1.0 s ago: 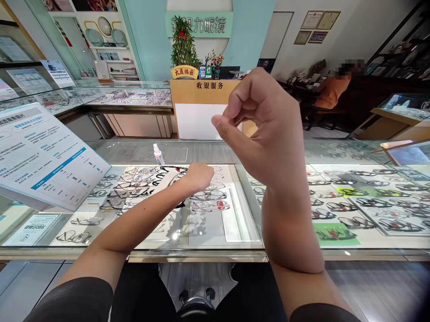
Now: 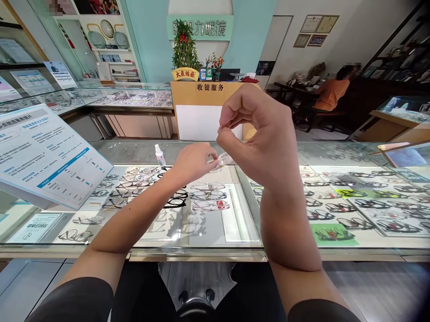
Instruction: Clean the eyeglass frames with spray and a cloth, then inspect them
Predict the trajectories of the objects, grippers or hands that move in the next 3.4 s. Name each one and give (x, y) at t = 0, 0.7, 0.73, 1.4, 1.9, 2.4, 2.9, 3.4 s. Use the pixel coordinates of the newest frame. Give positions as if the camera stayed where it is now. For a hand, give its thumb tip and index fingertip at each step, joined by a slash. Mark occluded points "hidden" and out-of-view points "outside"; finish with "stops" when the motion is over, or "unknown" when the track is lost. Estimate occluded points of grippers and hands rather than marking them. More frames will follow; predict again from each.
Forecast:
clear pink eyeglasses: (220, 160) (189, 158) (189, 158) (190, 158) (197, 165) (202, 163) (187, 153) (194, 160)
left hand: (216, 162)/(216, 160) (188, 160)/(185, 164) (189, 160)/(186, 164) (190, 163)/(187, 164) (196, 169)/(194, 170) (195, 168)/(192, 169) (185, 160)/(182, 160) (195, 170)/(192, 169)
right hand: (222, 133)/(231, 131) (197, 165)/(198, 167) (195, 165)/(197, 169) (201, 161)/(204, 166) (201, 163)/(216, 150) (208, 164)/(215, 148) (208, 171)/(206, 157) (188, 177)/(187, 169)

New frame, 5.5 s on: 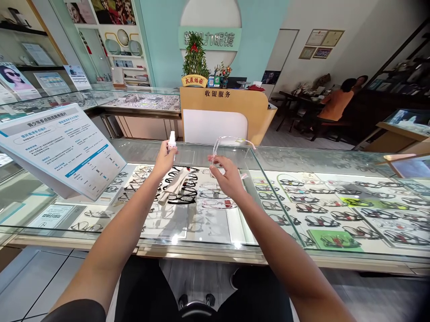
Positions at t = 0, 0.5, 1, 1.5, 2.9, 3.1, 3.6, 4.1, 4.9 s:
clear pink eyeglasses: (215, 156) (213, 157) (200, 167) (210, 159) (213, 157) stops
small white spray bottle: hidden (177, 158) (188, 163) (191, 165) (169, 156) (168, 155) stops
beige cleaning cloth: (173, 185) (173, 185) (173, 185) (173, 185) (173, 185) (173, 185) (181, 174) (177, 160) hidden
right hand: (210, 166)/(206, 159) (210, 166)/(204, 162) (199, 176)/(192, 175) (208, 165)/(201, 161) (211, 162)/(203, 159) (212, 162)/(204, 158) (212, 161)/(204, 157) (214, 160)/(207, 157) (222, 158)/(211, 154)

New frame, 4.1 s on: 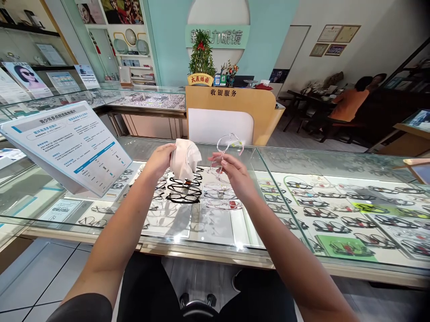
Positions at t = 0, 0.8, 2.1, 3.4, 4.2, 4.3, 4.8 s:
clear pink eyeglasses: (222, 155) (223, 155) (232, 152) (226, 153) (210, 168) (212, 165) (227, 156)
left hand: (178, 147)/(180, 149) (201, 149)/(195, 158) (196, 148)/(195, 154) (194, 144)/(188, 152) (208, 157)/(202, 162) (208, 156)/(202, 162) (218, 167)/(214, 174)
right hand: (220, 160)/(212, 156) (229, 157)/(218, 154) (237, 153)/(227, 149) (227, 160)/(218, 157) (208, 166)/(202, 175) (212, 164)/(203, 170) (226, 157)/(215, 156)

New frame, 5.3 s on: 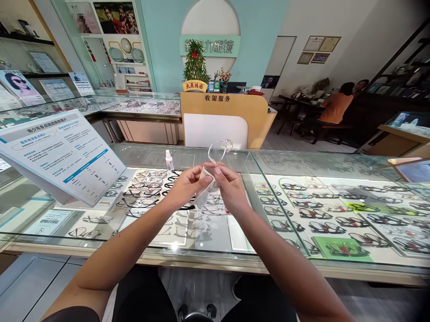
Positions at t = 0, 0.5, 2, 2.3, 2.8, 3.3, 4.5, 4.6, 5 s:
clear pink eyeglasses: (215, 164) (216, 166) (210, 167) (216, 163) (207, 174) (204, 176) (206, 179) stops
beige cleaning cloth: (205, 186) (207, 184) (205, 188) (211, 184) (195, 175) (196, 176) (198, 181) stops
left hand: (215, 177)/(211, 176) (214, 181)/(216, 174) (208, 174)/(211, 176) (209, 172)/(211, 182) (189, 155)/(195, 170) (199, 168)/(201, 167) (208, 176)/(202, 169) (207, 173)/(201, 171) (199, 165)/(196, 173)
right hand: (214, 168)/(204, 167) (213, 167)/(201, 168) (209, 172)/(198, 173) (217, 165)/(206, 166) (207, 173)/(198, 178) (205, 175)/(199, 184) (206, 177)/(201, 189) (204, 179)/(199, 191) (207, 175)/(203, 187)

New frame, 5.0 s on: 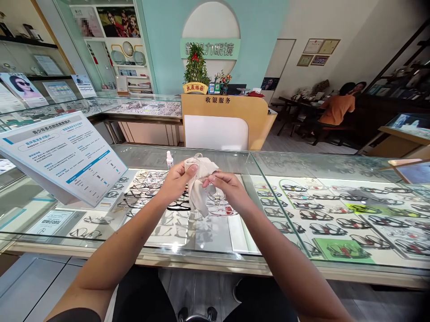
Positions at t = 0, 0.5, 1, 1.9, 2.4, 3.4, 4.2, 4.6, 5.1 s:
clear pink eyeglasses: (208, 181) (205, 182) (221, 162) (212, 173) (208, 172) (224, 106) (225, 112) stops
beige cleaning cloth: (200, 182) (195, 182) (199, 177) (190, 173) (188, 172) (166, 124) (171, 124) (172, 124) (171, 127)
left hand: (200, 166)/(197, 174) (201, 167)/(197, 173) (189, 157)/(195, 167) (208, 180)/(198, 153) (208, 177)/(197, 158) (213, 124)/(171, 80) (213, 127)/(174, 83) (211, 125)/(173, 82) (210, 123)/(174, 82)
right hand: (207, 175)/(203, 188) (203, 181)/(197, 194) (226, 162)/(215, 171) (214, 173)/(213, 188) (224, 169)/(218, 171) (292, 96)/(276, 90) (274, 97)/(264, 100) (281, 97)/(267, 93) (279, 98)/(263, 93)

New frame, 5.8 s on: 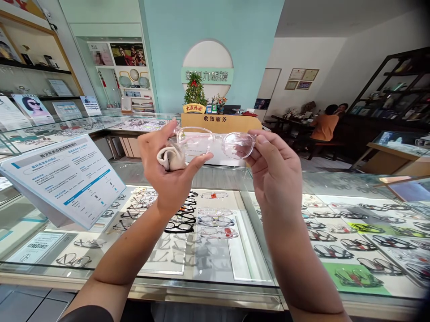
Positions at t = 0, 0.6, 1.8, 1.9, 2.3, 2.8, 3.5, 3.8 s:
clear pink eyeglasses: (216, 143) (215, 140) (215, 142) (215, 142) (211, 142) (213, 139) (217, 150) (223, 159)
beige cleaning cloth: (171, 157) (173, 150) (172, 153) (172, 154) (169, 155) (173, 149) (186, 153) (188, 154)
left hand: (214, 155)/(176, 124) (209, 155)/(174, 117) (211, 157)/(178, 124) (211, 157)/(178, 125) (209, 158)/(173, 125) (205, 156)/(177, 123) (220, 165)/(198, 130) (219, 171)/(206, 131)
right hand: (256, 135)/(251, 135) (260, 137)/(253, 132) (254, 137)/(247, 134) (255, 136)/(248, 134) (246, 139)/(239, 136) (249, 137)/(244, 134) (232, 147)/(229, 149) (227, 156)/(226, 164)

